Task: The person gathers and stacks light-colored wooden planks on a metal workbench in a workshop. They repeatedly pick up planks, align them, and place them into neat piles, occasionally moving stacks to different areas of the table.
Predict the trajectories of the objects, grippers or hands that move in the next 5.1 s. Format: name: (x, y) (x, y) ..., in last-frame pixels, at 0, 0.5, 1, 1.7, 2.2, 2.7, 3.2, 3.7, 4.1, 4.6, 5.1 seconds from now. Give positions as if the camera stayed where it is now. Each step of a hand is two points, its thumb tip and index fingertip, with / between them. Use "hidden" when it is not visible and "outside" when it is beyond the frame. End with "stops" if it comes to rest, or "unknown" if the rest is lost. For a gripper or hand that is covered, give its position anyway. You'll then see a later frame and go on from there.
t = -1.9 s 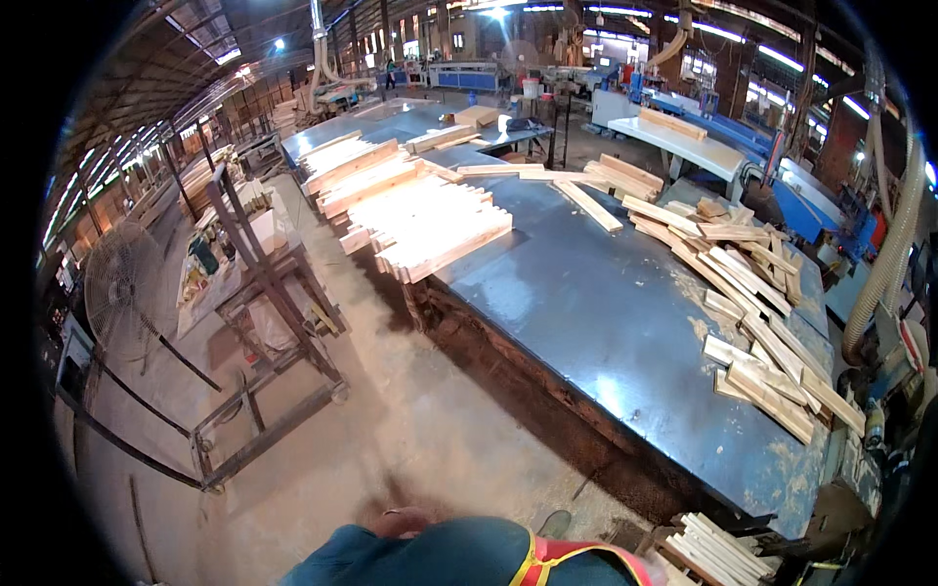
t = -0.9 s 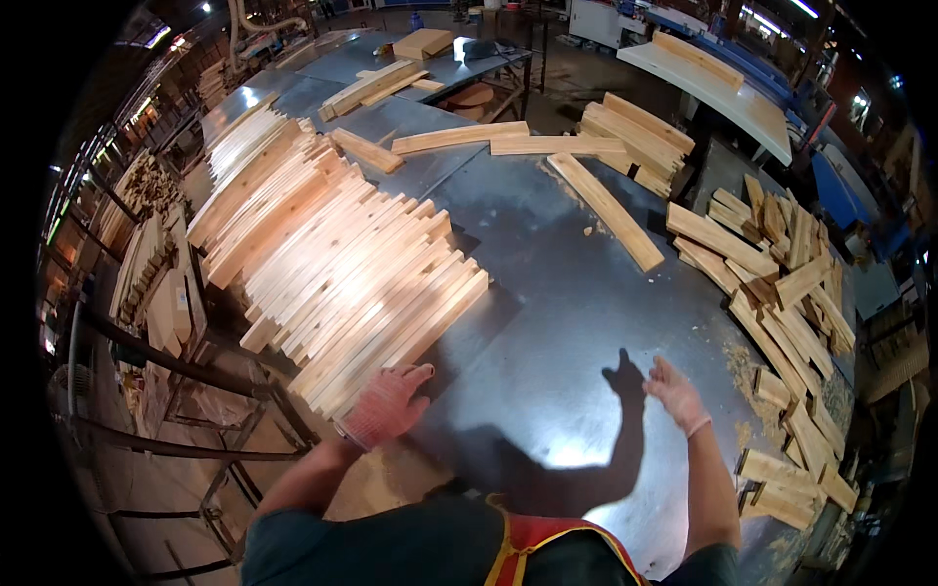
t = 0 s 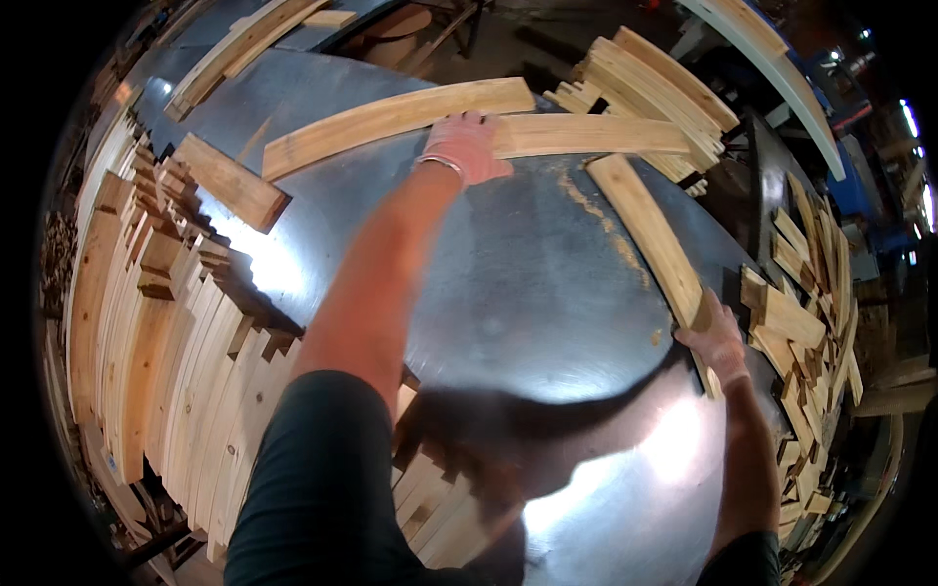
long pale wooden plank: (660, 256) (657, 317) (642, 311) (655, 316) (616, 540) (541, 559) outside outside (241, 515) (111, 357) hidden
pale wooden plank: (579, 135) (647, 316) (656, 318) (629, 303) (584, 506) (526, 537) (505, 548) hidden hidden hidden hidden
long pale wooden plank: (396, 116) (396, 116) (372, 81) (263, 92) (533, 538) (516, 544) (484, 569) hidden hidden hidden hidden
reddish wooden plank: (232, 182) (232, 182) (232, 182) (292, 135) (559, 557) (532, 561) outside hidden hidden hidden hidden
bundle of wooden planks: (447, 505) (447, 505) (447, 505) (447, 505) (447, 505) (447, 505) (447, 505) (447, 505) (447, 505) (427, 555) (442, 557)
left hand: (502, 164)/(490, 117) (580, 332)/(565, 296) (364, 116)/(332, 99) (278, 129)/(314, 133) outside/(524, 560) outside outside outside outside/(252, 558) (135, 451)/(110, 431) outside
right hand: (678, 338)/(711, 290) (648, 349)/(625, 328) (654, 352)/(625, 324) (638, 345)/(620, 331) outside/(565, 542) outside/(506, 564) outside/(497, 554) outside outside/(540, 559) outside outside/(485, 559)

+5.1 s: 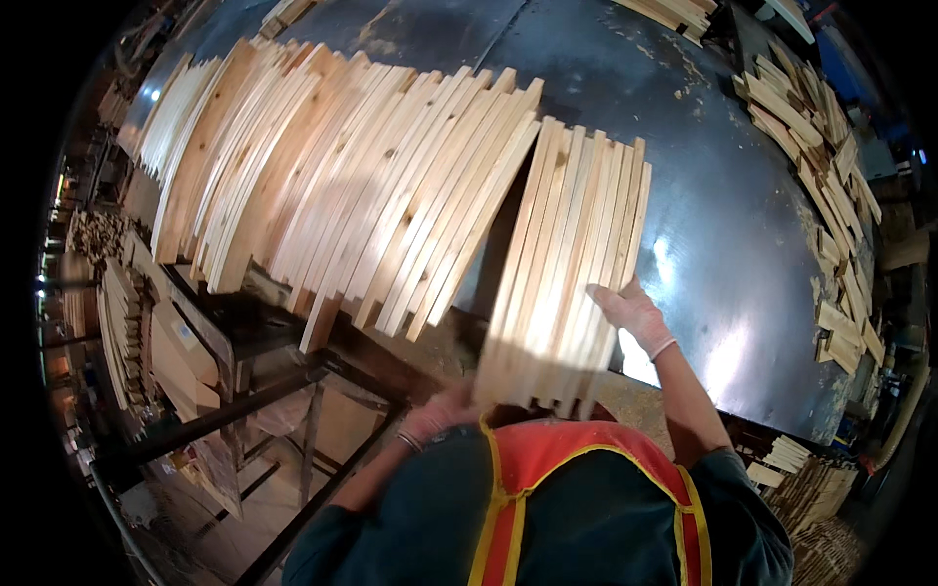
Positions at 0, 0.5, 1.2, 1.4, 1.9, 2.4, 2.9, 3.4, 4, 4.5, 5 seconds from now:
bundle of wooden planks: (569, 264) (583, 254) (593, 283) (557, 250) (540, 264) (537, 254) (542, 244) (542, 244) (542, 244) (535, 254) (594, 239)
narrow wooden plank: hidden hidden hidden (625, 272) (599, 284) (600, 281) (619, 223) (239, 101) (184, 148) hidden hidden
stack of knotty wooden planks: (432, 198) (432, 198) (432, 198) (432, 198) (432, 198) (432, 198) (432, 198) (432, 198) (432, 198) (432, 198) (485, 214)
left hand: (495, 407)/(491, 379) (574, 250)/(520, 222) (518, 271)/(522, 214) (469, 266)/(479, 236) (475, 422)/(466, 411) (540, 407)/(551, 417) (598, 348)/(592, 289) (211, 180)/(214, 172) (176, 222)/(155, 203) (294, 336)/(310, 326) (425, 339)/(420, 331)
right hand: (595, 282)/(603, 269) (623, 247)/(623, 245) (636, 326)/(647, 294) (604, 297)/(616, 263) (591, 315)/(594, 278) (602, 309)/(599, 274) (598, 287)/(604, 248) (587, 269)/(619, 249) (593, 276)/(623, 264) (565, 274)/(599, 253) (640, 251)/(644, 228)

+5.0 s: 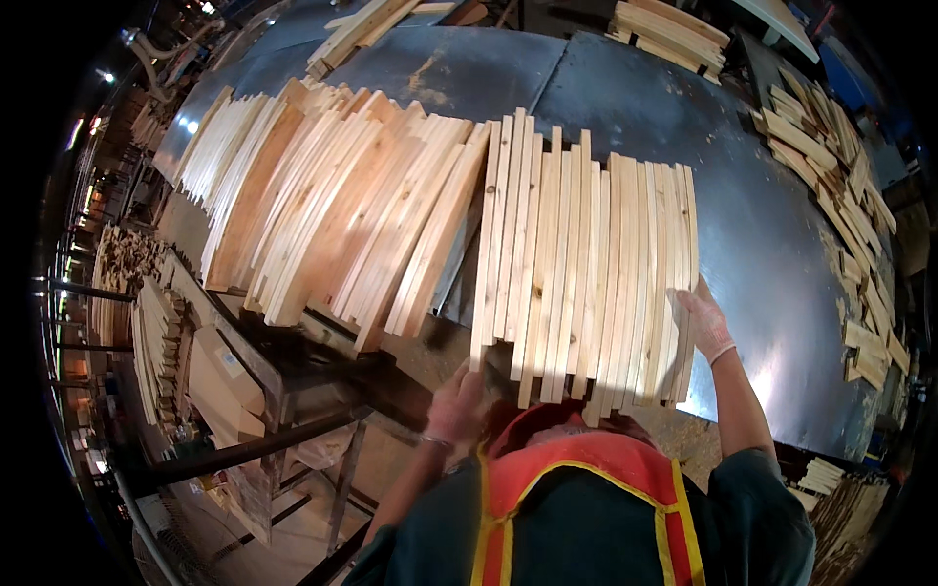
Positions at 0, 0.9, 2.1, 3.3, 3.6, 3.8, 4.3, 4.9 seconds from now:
bundle of wooden planks: (642, 281) (676, 151) (463, 41) stops
stack of knotty wooden planks: (539, 261) (599, 137) (399, 35) stops
long pale wooden plank: hidden hidden hidden (793, 139) (793, 139) (794, 141) (800, 175) (767, 326)
left hand: (485, 380)/(479, 372) (583, 130)/(562, 130) (484, 117)/(499, 95) (762, 274)/(756, 256) (797, 183)/(791, 163) (788, 125)/(783, 110) (801, 169)/(784, 160) (735, 274)/(725, 237)
right hand: (681, 289)/(683, 267) (724, 196)/(724, 191) (641, 209)/(645, 212) (854, 219)/(841, 214) (883, 177)/(882, 175) (860, 191)/(861, 189) (849, 209)/(845, 212) (857, 214)/(852, 217)

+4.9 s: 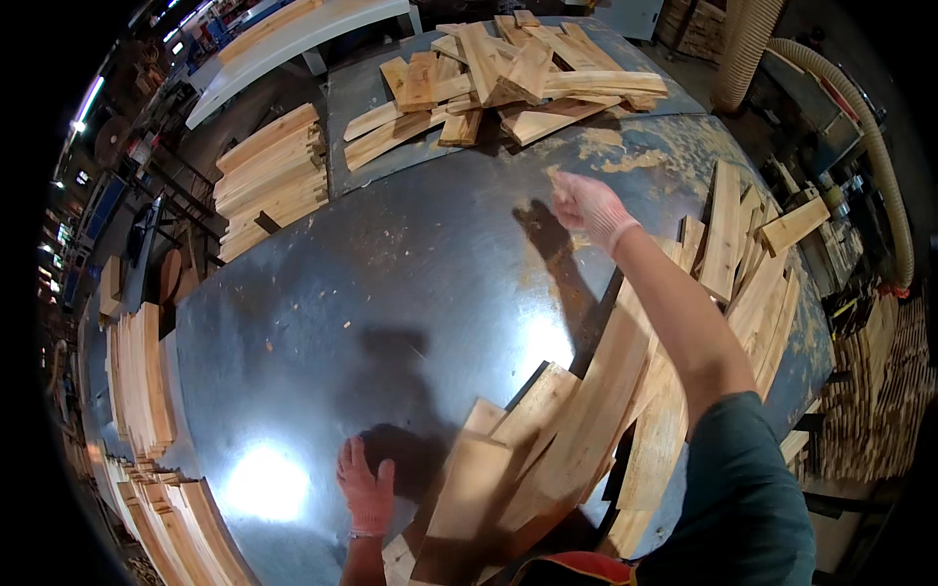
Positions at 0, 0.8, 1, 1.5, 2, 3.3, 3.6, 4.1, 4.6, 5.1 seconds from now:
wide plank with dark knot: (557, 119) (533, 241) (488, 459) outside outside outside outside outside outside (155, 569)
left hand: (396, 472)/(358, 444) (394, 455)/(357, 427) (451, 462)/(423, 417) (363, 538)/(387, 539) outside outside outside outside outside outside/(169, 584)
right hand: (556, 175)/(552, 185) (573, 322)/(558, 315) (528, 500)/(523, 461) outside outside outside outside (308, 576)/(302, 566) outside/(287, 560) outside/(302, 571)

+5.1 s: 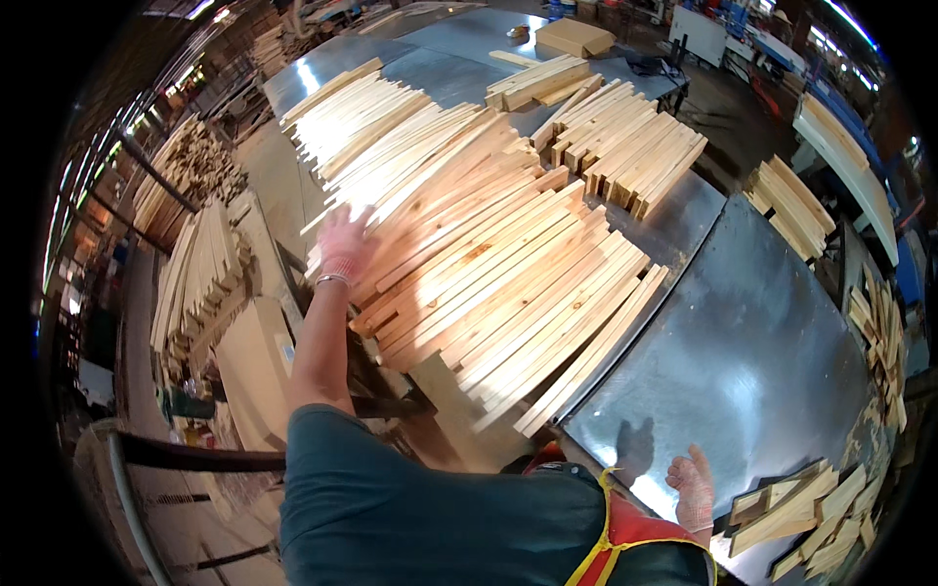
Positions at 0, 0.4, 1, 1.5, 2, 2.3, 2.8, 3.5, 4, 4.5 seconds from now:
long pale wooden plank: (784, 513) (784, 513) (784, 513) (772, 488) (705, 379) (557, 334) (437, 186) hidden hidden hidden
pale wooden plank: (795, 492) (795, 492) (795, 492) (795, 492) (795, 492) (795, 492) (795, 492) (795, 492) (817, 473) (788, 453)
tan knotty wooden plank: (776, 522) (776, 522) (776, 522) (776, 522) (776, 522) (776, 522) (776, 522) (776, 522) (755, 507) (747, 486)
left hand: (373, 240)/(363, 213) (370, 255)/(355, 214) (639, 386)/(661, 353) (732, 511)/(725, 508) (678, 460)/(699, 433) (529, 329)/(522, 331) (408, 241)/(401, 198) (559, 286)/(556, 240) (750, 494)/(771, 457) (719, 462)/(715, 473)
right hand: (685, 463)/(691, 448) (673, 489)/(680, 476) (780, 538)/(783, 540) (755, 496)/(764, 486) (695, 460)/(704, 431) (647, 395)/(658, 351) (621, 443)/(630, 412) (729, 485)/(743, 471) (801, 495)/(794, 512) (763, 482)/(769, 475)

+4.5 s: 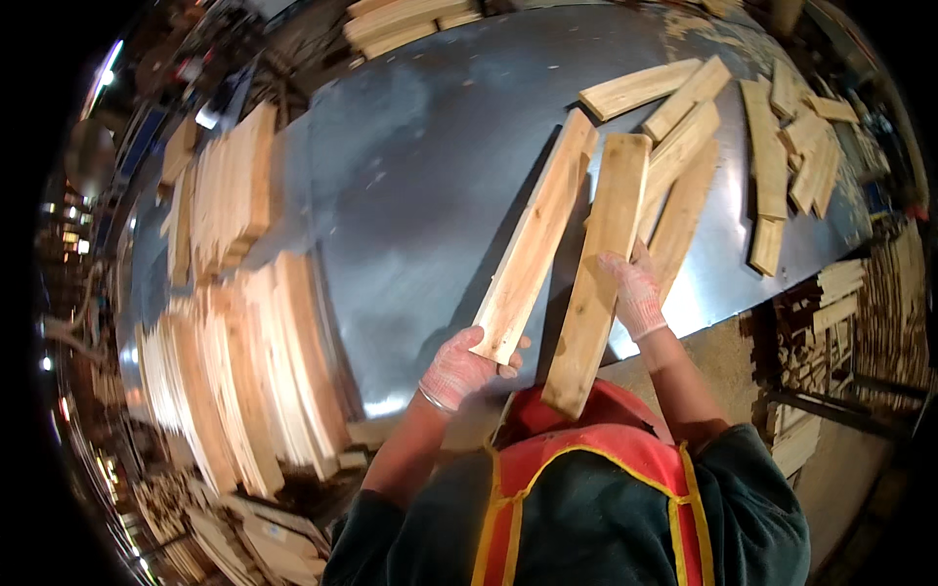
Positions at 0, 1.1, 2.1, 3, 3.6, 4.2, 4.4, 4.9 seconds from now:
pale wooden plank: (536, 234) (317, 350) hidden hidden hidden hidden hidden hidden
pale wooden plank: (674, 158) (653, 163) (447, 240) hidden hidden hidden hidden hidden
tan wooden plank: (682, 220) (682, 220) (515, 271) hidden hidden hidden hidden hidden
light wooden plank: hidden (559, 310) (559, 310) (608, 304) (789, 68) (743, 38) (725, 57) (522, 237)
short pale wooden plank: (639, 88) (639, 88) (639, 88) (639, 88) (639, 88) (648, 85) (614, 109) (493, 237)
yellowish wooden plank: (767, 146) (767, 146) (767, 146) (767, 146) (779, 131) (779, 120) (747, 128) (536, 232)
tan wooden plank: (767, 243) (767, 243) (767, 243) (767, 243) (769, 229) (771, 210) (734, 216) (722, 219)
left hand: (476, 327)/(514, 320) (402, 381)/(370, 348) (464, 366)/(466, 335) (486, 390)/(459, 350) (646, 197)/(653, 155) (594, 131)/(578, 80) (592, 177)/(561, 127) (511, 305)/(486, 277)
right hand: (603, 256)/(613, 233) (619, 209)/(640, 190) (530, 257)/(526, 238) (561, 221)/(570, 200) (758, 168)/(780, 155) (752, 179)/(770, 169) (717, 197)/(731, 187) (530, 326)/(534, 290)

